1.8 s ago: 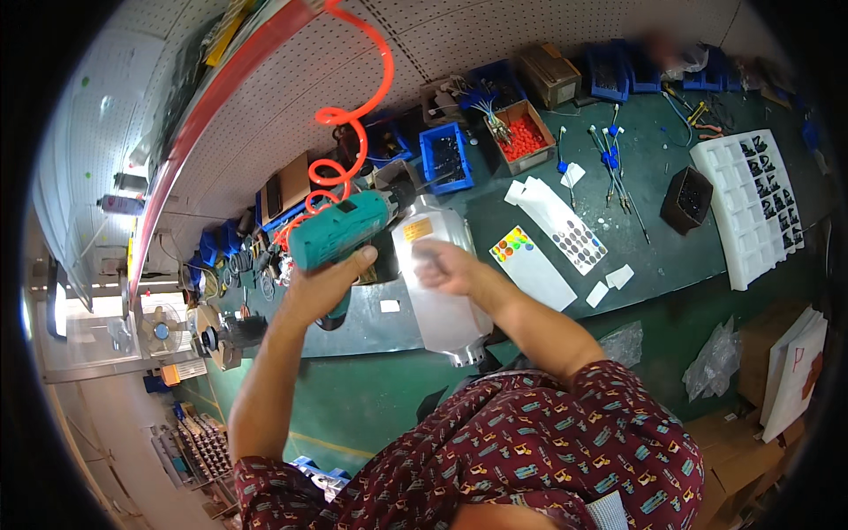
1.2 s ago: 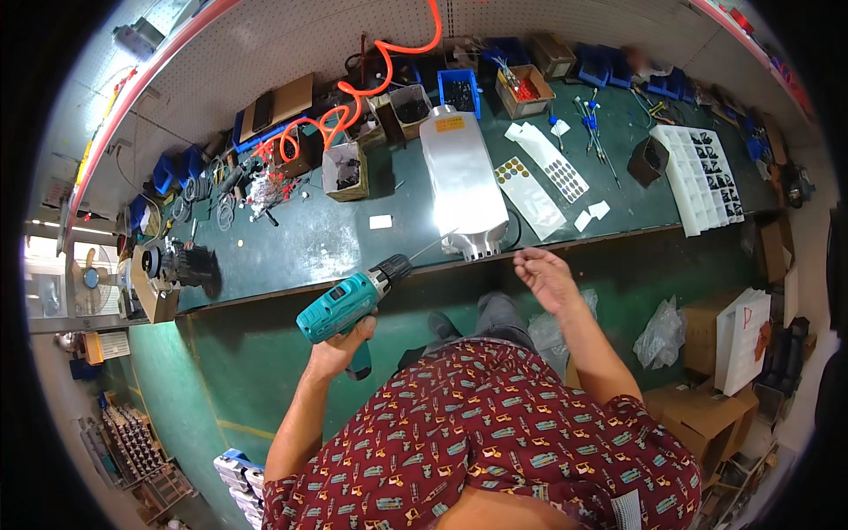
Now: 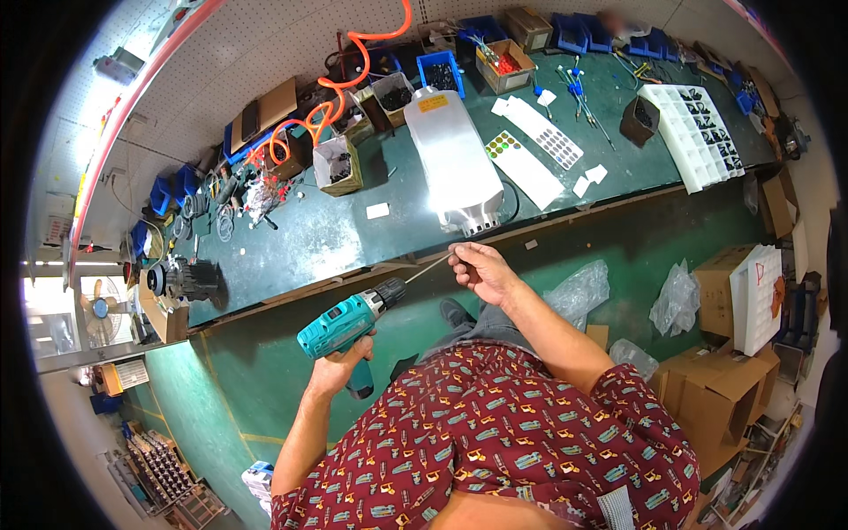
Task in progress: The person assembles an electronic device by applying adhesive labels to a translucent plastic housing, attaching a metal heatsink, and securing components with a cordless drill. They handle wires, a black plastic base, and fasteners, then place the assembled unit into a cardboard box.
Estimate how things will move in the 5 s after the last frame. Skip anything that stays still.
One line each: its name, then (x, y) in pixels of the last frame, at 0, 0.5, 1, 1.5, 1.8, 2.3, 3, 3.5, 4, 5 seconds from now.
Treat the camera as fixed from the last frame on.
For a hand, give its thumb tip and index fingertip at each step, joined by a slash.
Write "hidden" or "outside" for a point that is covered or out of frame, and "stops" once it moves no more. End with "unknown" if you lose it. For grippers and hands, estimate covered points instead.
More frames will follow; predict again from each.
teal cordless drill: (344, 325) (339, 315) (360, 293) (377, 234) (427, 193) (420, 183) (380, 242) (389, 253) (382, 243) (503, 162)
left hand: (370, 340)/(368, 329) (366, 332)/(364, 320) (384, 305)/(381, 299) (393, 260)/(392, 233) (415, 223)/(417, 199) (410, 218)/(417, 195) (403, 272)/(400, 262) (415, 276)/(413, 274) (406, 271)/(404, 267) (475, 185)/(483, 166)
right hand: (460, 247)/(455, 249) (447, 239)/(442, 245) (443, 226)/(437, 224) (476, 228)/(489, 235) (479, 227)/(484, 238) (476, 230)/(484, 234) (519, 233)/(516, 233) (518, 234)/(510, 226) (518, 239)/(508, 234) (473, 226)/(476, 230)

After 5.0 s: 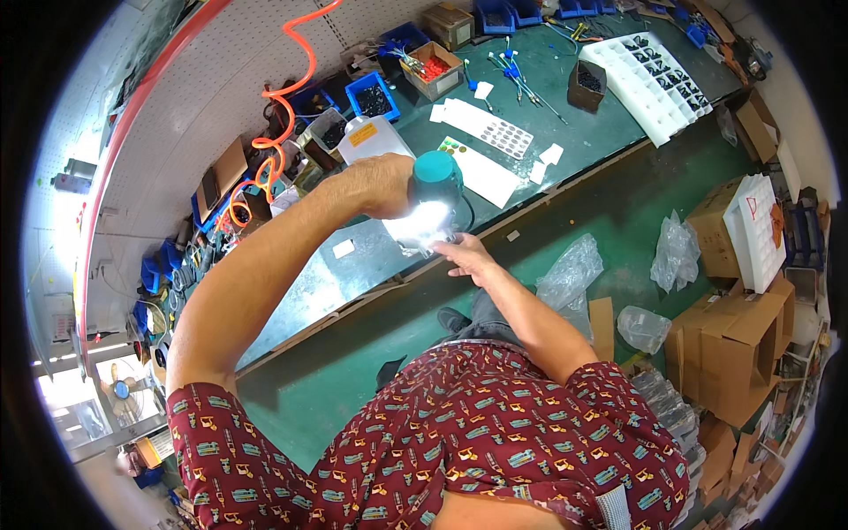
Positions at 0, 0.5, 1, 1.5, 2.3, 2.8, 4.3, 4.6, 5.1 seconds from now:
teal cordless drill: (435, 180) (429, 180) (338, 255) (347, 324) (343, 324) (315, 270) (273, 196) (267, 186) (288, 108)
left hand: (411, 213)/(417, 190) (419, 218)/(415, 195) (371, 259)/(366, 248) (380, 311)/(374, 311) (372, 308)/(365, 304) (339, 256)/(333, 253) (294, 201)/(289, 192) (285, 193)/(280, 183) (290, 147)/(292, 149)
right hand: (432, 245)/(440, 245) (428, 245)/(442, 249) (470, 168)/(470, 167) (345, 145)/(337, 144) (343, 149)/(342, 147) (337, 128)/(330, 133) (351, 145)/(353, 158) (352, 147)/(355, 161) (339, 141)/(341, 149)

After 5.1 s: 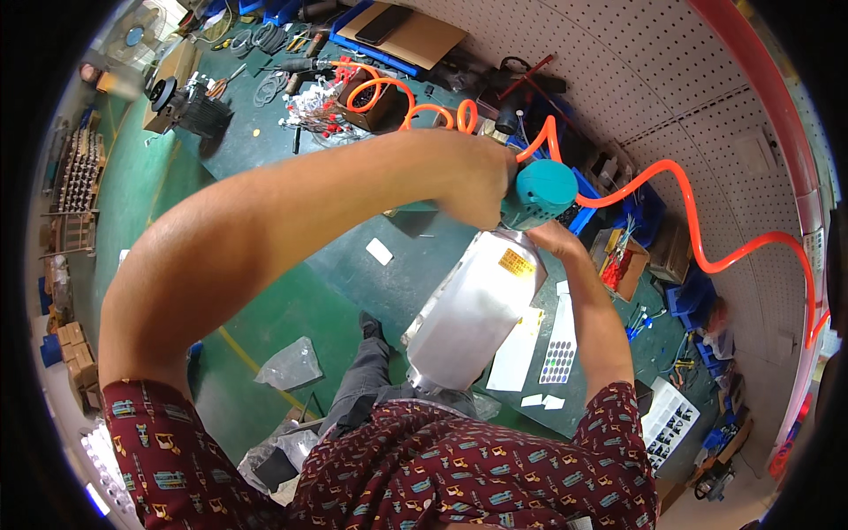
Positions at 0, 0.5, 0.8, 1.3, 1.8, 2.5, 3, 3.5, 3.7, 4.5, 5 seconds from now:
teal cordless drill: (541, 191) (547, 202) (467, 183) (399, 291) (406, 268) stops
silver device housing with cable: (474, 309) (474, 309) (474, 309) (474, 309) (470, 311) (324, 337) (208, 260) (151, 214) (129, 202) (166, 221) (166, 220)
left hand: (479, 218)/(478, 199) (491, 227)/(480, 208) (462, 237)/(452, 198) (374, 286)/(393, 267) (418, 337)/(426, 346) (284, 312)/(313, 321) (180, 292)/(179, 267) (179, 237)/(169, 209) (197, 195)/(191, 149) (225, 157)/(239, 132) (223, 158)/(238, 133)
right hand: (507, 211)/(498, 205) (513, 212)/(504, 217) (515, 214)/(503, 214) (544, 226)/(538, 222) (544, 218)/(541, 214) (498, 242)/(495, 242) (329, 175)/(329, 193) (313, 157)/(334, 154) (318, 167)/(325, 168) (246, 257)/(246, 247) (257, 229)/(269, 236)

